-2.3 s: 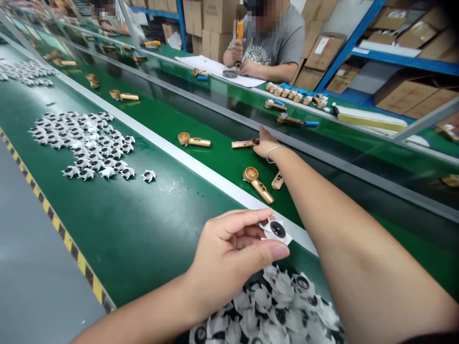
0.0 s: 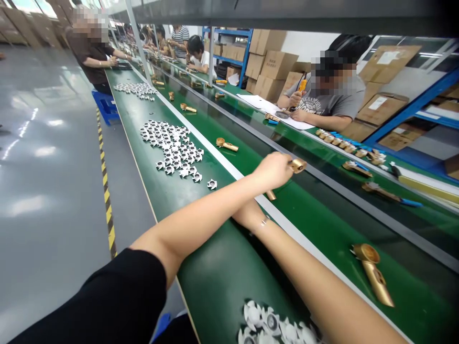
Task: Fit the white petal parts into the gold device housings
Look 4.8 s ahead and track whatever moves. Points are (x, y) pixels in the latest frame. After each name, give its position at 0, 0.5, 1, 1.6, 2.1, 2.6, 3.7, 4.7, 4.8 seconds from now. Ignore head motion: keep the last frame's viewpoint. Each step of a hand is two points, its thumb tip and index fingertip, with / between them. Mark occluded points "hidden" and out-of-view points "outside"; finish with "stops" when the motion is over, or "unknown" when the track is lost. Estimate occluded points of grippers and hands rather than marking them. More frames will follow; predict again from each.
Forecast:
white petal part: (212, 184) (242, 209) (333, 281) (367, 325) outside outside hidden hidden hidden
white petal part: hidden hidden hidden hidden hidden hidden (382, 332) outside outside
gold device housing: (296, 165) (224, 186) (340, 277) (404, 338) outside outside (348, 209) stops
left hand: (294, 169)/(292, 168) (223, 199)/(227, 196) (293, 274)/(312, 254) (320, 300)/(362, 296) (345, 325)/(394, 321) outside outside/(386, 331) outside outside
right hand: (224, 202)/(224, 195) (236, 215)/(237, 202) (340, 314)/(339, 273) outside/(377, 311) outside/(422, 322) outside outside outside outside

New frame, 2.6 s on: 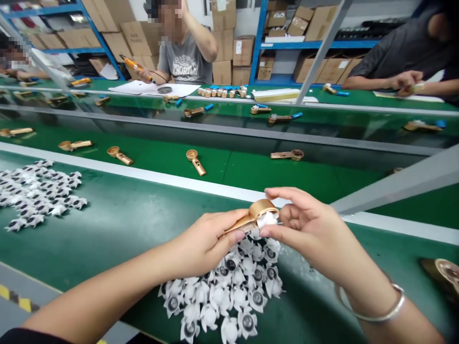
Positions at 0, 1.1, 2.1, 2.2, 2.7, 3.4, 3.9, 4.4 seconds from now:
white petal part: hidden (238, 207) (240, 201) (239, 201) (227, 172) (227, 179) (232, 189) (238, 191)
gold device housing: (255, 215) (142, 152) stops
gold device housing: (288, 155) (288, 155) (288, 155) (288, 155) (288, 155) (255, 182) (250, 196) (251, 199)
left hand: (244, 233)/(261, 220) (244, 212)/(243, 204) (245, 214)/(247, 192) (245, 213)/(247, 192) (232, 178)/(230, 165) (229, 189)/(229, 166) (230, 202)/(238, 177) (231, 206)/(233, 159)
right hand: (256, 225)/(261, 196) (296, 244)/(294, 249) (250, 203)/(248, 206) (250, 202)/(246, 206) (247, 163)/(252, 147) (245, 190)/(249, 163) (241, 207)/(240, 175) (239, 198)/(236, 172)

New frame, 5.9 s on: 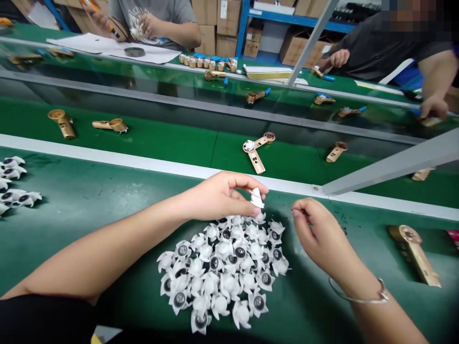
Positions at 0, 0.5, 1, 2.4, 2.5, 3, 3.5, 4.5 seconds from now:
white petal part: (257, 198) (267, 207) (256, 182) (255, 175) (254, 178) (251, 182) hidden hidden
white petal part: hidden hidden hidden hidden hidden hidden (227, 213) (267, 193)
gold device housing: (264, 140) (264, 140) (264, 140) (270, 182) (270, 186) (264, 186) (251, 158) (251, 158)
left hand: (265, 215)/(269, 196) (274, 223)/(274, 200) (262, 193)/(260, 175) (259, 192)/(270, 165) (258, 194)/(268, 171) (254, 192)/(253, 160) (222, 218)/(240, 218) (273, 206)/(271, 183)
right hand: (296, 212)/(293, 217) (279, 208)/(274, 213) (272, 188)/(262, 177) (252, 203)/(252, 162) (251, 205)/(251, 166) (251, 190)/(254, 159) (269, 173)/(272, 166) (282, 197)/(279, 204)

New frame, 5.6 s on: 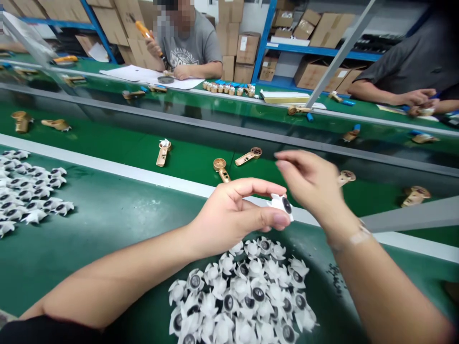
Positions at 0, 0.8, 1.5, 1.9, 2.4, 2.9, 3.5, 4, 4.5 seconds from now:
white petal part: (282, 206) (270, 190) (276, 207) (265, 212) (268, 217) (280, 233) (278, 191) (198, 160) (198, 160)
white petal part: hidden (228, 237) (228, 237) (228, 237) (228, 237) (228, 237) (228, 237) (238, 226) (239, 225)
gold device housing: (248, 156) (252, 162) (295, 211) (287, 212) (286, 221) (310, 227) (291, 199) (310, 187) (310, 187)
left hand: (291, 222)/(282, 197) (279, 200)/(270, 181) (283, 227)/(276, 194) (281, 233)/(270, 201) (280, 234)/(267, 205) (294, 260)/(294, 204) (247, 224)/(258, 194) (237, 231)/(241, 231) (238, 230)/(238, 227)
right hand: (278, 170)/(270, 158) (258, 169)/(256, 160) (292, 222)/(294, 191) (287, 230)/(288, 198) (284, 234)/(281, 203) (309, 240)/(315, 196) (283, 191)/(286, 177) (328, 252)/(321, 248) (319, 256)/(318, 268)

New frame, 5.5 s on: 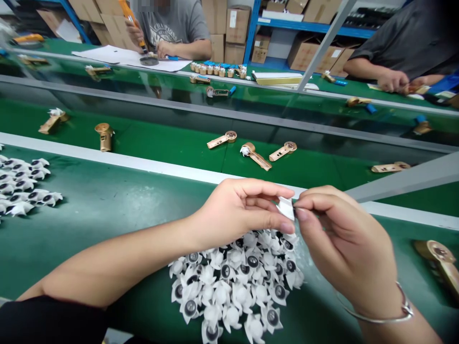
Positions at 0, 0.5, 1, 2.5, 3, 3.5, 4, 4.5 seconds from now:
white petal part: (285, 207) (179, 65) (162, 64) (260, 173) hidden hidden hidden hidden
white petal part: hidden hidden hidden hidden hidden (239, 218) (234, 216) (236, 204)
gold device housing: (222, 140) (222, 140) hidden (273, 171) (272, 168) (290, 158) stops
left hand: (299, 229)/(298, 199) (210, 96)/(208, 73) (216, 109)/(211, 89) (268, 194)/(269, 168) (245, 208)/(245, 184) (244, 228)/(240, 218) (235, 224)/(237, 217) (238, 212)/(236, 207)
right hand: (298, 211)/(296, 214) (233, 144)/(231, 130) unknown

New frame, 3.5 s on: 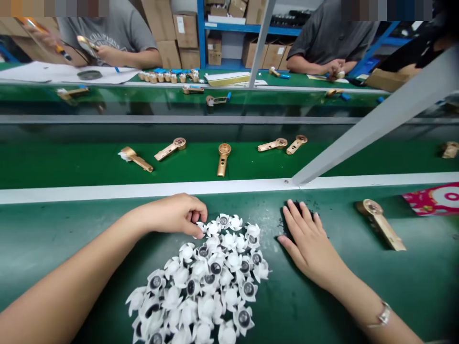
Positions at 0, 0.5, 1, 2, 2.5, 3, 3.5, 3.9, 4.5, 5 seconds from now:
white petal part: (200, 228) (195, 227) (196, 214) (223, 227) (136, 183) (103, 157) (161, 186) (169, 191) hidden hidden
gold device housing: (170, 148) (170, 148) (170, 148) (170, 148) (170, 148) (126, 158) (225, 178) (218, 187) (258, 173) (258, 173)
left hand: (205, 237)/(203, 227) (196, 236)/(200, 227) (199, 222)/(198, 216) (231, 256)/(232, 214) (135, 217)/(145, 149) (89, 196)/(125, 128) (167, 213)/(168, 170) (175, 211)/(182, 177) (193, 246)/(186, 234) (195, 239)/(187, 232)
right hand: (283, 236)/(285, 208) (304, 234)/(300, 216) (302, 244)/(297, 241) (246, 236)/(235, 236) (110, 148)/(112, 135) (127, 157)/(119, 131) (200, 198)/(200, 153) (195, 215)/(195, 168) (280, 200)/(279, 194) (294, 236)/(289, 233)

